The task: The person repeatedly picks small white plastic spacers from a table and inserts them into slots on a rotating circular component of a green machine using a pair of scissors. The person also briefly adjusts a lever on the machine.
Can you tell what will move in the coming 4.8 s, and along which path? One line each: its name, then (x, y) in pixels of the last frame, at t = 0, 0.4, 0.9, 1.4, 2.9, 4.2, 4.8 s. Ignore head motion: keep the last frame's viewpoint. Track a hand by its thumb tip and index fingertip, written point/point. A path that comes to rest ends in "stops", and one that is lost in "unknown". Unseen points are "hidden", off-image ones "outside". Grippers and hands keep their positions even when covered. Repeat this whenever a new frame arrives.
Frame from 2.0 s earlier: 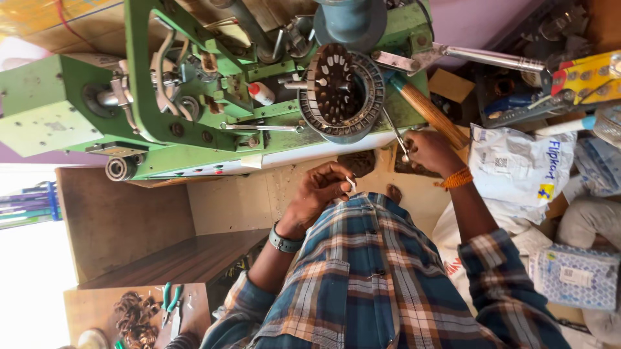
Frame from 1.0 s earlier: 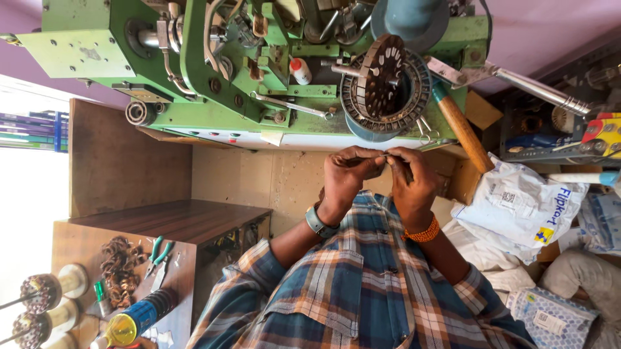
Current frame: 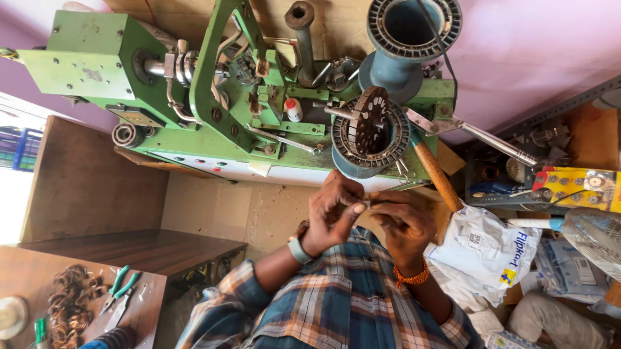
small white plastic spacer: (367, 203) (370, 185) (362, 114) (363, 121) hidden hidden hidden
small white plastic spacer: hidden hidden hidden hidden hidden (186, 291) (138, 289)
left hand: (367, 202)/(357, 206) (364, 188)/(369, 187) (356, 136)/(348, 105) (360, 140)/(349, 110) outside (187, 294)/(186, 293) (133, 288)/(131, 294)
right hand: (370, 213)/(378, 205) (379, 191)/(382, 187) (363, 117)/(366, 115) (365, 124)/(370, 117) (290, 203)/(292, 206) (252, 273)/(253, 274) (273, 248)/(272, 249)

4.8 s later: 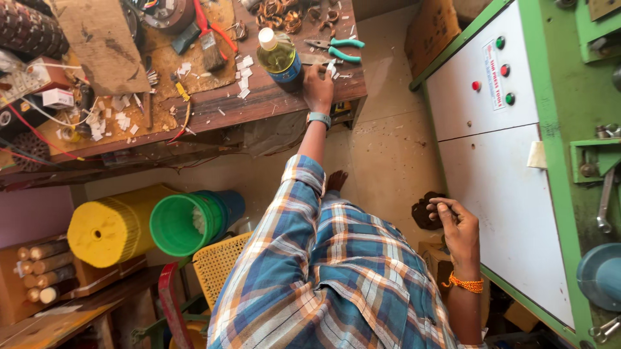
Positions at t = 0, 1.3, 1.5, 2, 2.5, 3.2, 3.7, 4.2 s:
steel scissors: (606, 330) (606, 330) (606, 330) (606, 330) (590, 318) (578, 308) outside outside
small white plastic spacer: (331, 69) (462, 270) (469, 277) (517, 274) (523, 247) (544, 272) outside outside
left hand: (331, 63)/(324, 64) (464, 270)/(461, 266) (470, 279)/(468, 274) (511, 277)/(513, 276) (529, 249)/(528, 251) (547, 269)/(556, 269) outside outside
right hand: (440, 205)/(433, 202) (464, 278)/(467, 270) (470, 284)/(468, 280) (537, 320)/(542, 320) (539, 313)/(565, 318) (532, 295)/(569, 306) outside/(508, 301) outside/(522, 292)

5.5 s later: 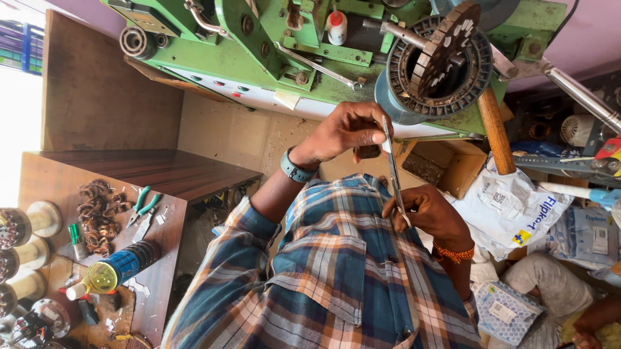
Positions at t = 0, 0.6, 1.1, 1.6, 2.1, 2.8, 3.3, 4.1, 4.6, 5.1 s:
steel scissors: (394, 174) (447, 155) (451, 141) (457, 122) stops
small white plastic spacer: (386, 144) (355, 144) (368, 153) (388, 166) (394, 164) (392, 186) (389, 177) (452, 120) (446, 36) (440, 38)
left hand: (384, 136)/(387, 136) (351, 144)/(356, 140) (369, 156)/(369, 151) (384, 165)/(380, 163) (386, 170)/(383, 169) (388, 198)/(394, 187) (387, 178)/(376, 176) (419, 119)/(414, 95) (422, 66)/(427, 15) (419, 69)/(422, 17)
right hand: (393, 224)/(387, 215) (442, 167)/(457, 158) (464, 115)/(455, 106) (395, 170)/(401, 165) (403, 171)/(411, 164) (392, 184)/(390, 182) (396, 184)/(400, 179) (452, 132)/(460, 133) (447, 42)/(458, 37) (443, 40)/(453, 31)

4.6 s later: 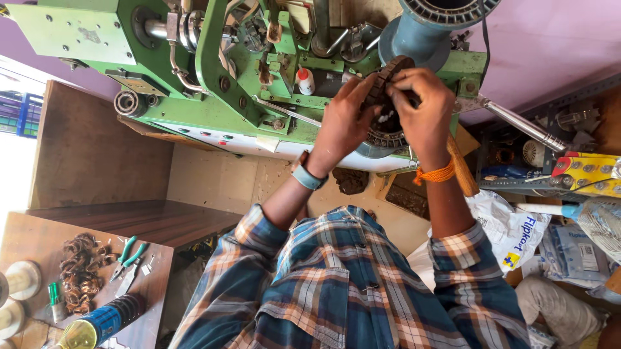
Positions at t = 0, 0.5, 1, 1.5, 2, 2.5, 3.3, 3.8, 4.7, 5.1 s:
steel scissors: (418, 153) (418, 153) (418, 153) hidden hidden hidden hidden hidden (413, 156) (426, 210)
small white plastic spacer: hidden hidden hidden hidden hidden hidden (244, 245) (276, 225) (338, 185) (350, 187)
left hand: (376, 109)/(372, 71) (373, 112)/(368, 72) (379, 104)/(371, 83) (413, 85)/(395, 74) (220, 272)/(219, 273) (164, 331)/outside (240, 246)/(240, 240) (323, 211)/(325, 205) (338, 186)/(340, 184) (343, 183)/(346, 180)
right hand: (391, 89)/(399, 85) (389, 88)/(394, 81) (430, 123)/(436, 114) (418, 145)/(412, 141) (340, 180)/(336, 184) (270, 201)/(269, 204) (265, 204)/(266, 208) (332, 201)/(337, 194) (413, 163)/(427, 148) (411, 231)/(407, 223)

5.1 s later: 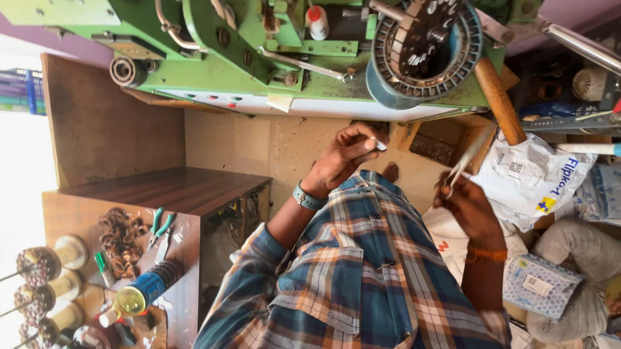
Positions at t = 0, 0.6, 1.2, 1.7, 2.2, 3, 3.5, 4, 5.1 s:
steel scissors: (464, 163) (387, 171) (378, 166) (376, 166) (372, 168) (466, 152) (455, 94) (464, 69) (469, 75)
small white plastic spacer: (379, 145) (378, 133) (366, 133) (363, 133) (358, 142) (331, 135) (381, 169) (383, 185) (383, 136)
left hand: (371, 142)/(374, 138) (375, 130)/(384, 123) (361, 126)/(370, 123) (357, 127)/(366, 121) (353, 137)/(360, 134) (327, 135)/(333, 124) (378, 168)/(383, 163) (382, 181)/(391, 171) (374, 140)/(367, 141)
right hand: (446, 187)/(442, 179) (400, 227)/(382, 203) (383, 207)/(370, 198) (380, 208)/(367, 197) (391, 219)/(382, 209) (449, 186)/(448, 177) (442, 113)/(448, 108) (441, 91)/(443, 87) (391, 142)/(398, 134)

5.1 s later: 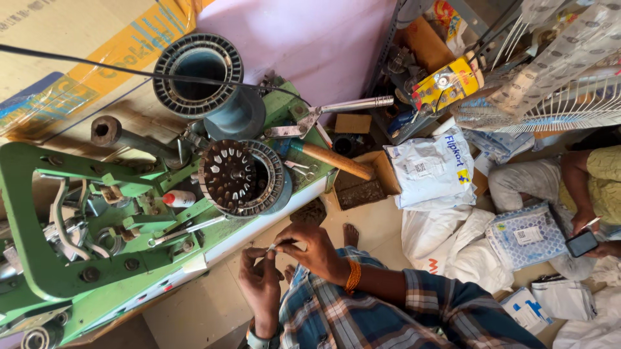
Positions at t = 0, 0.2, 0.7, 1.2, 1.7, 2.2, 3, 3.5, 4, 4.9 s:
small white plastic spacer: (273, 247) (269, 247) (282, 254) (271, 283) (266, 272) (274, 270) (225, 162) (221, 165) (224, 163) hidden
left hand: (272, 252)/(268, 256) (267, 252)/(264, 257) (281, 259)/(269, 242) (276, 278)/(267, 282) (263, 269)/(260, 275) (271, 267)/(267, 273) (237, 189)/(205, 169) (239, 186)/(205, 166) (236, 179)/(208, 162) (235, 167)/(214, 164)
right hand: (278, 250)/(278, 240) (272, 249)/(272, 238) (280, 248)/(285, 245) (277, 279)/(277, 266) (275, 274)/(268, 267) (282, 268)/(282, 267) (227, 158)/(231, 156) (225, 166)/(222, 162) (231, 164)/(230, 156) (266, 171)/(262, 167)

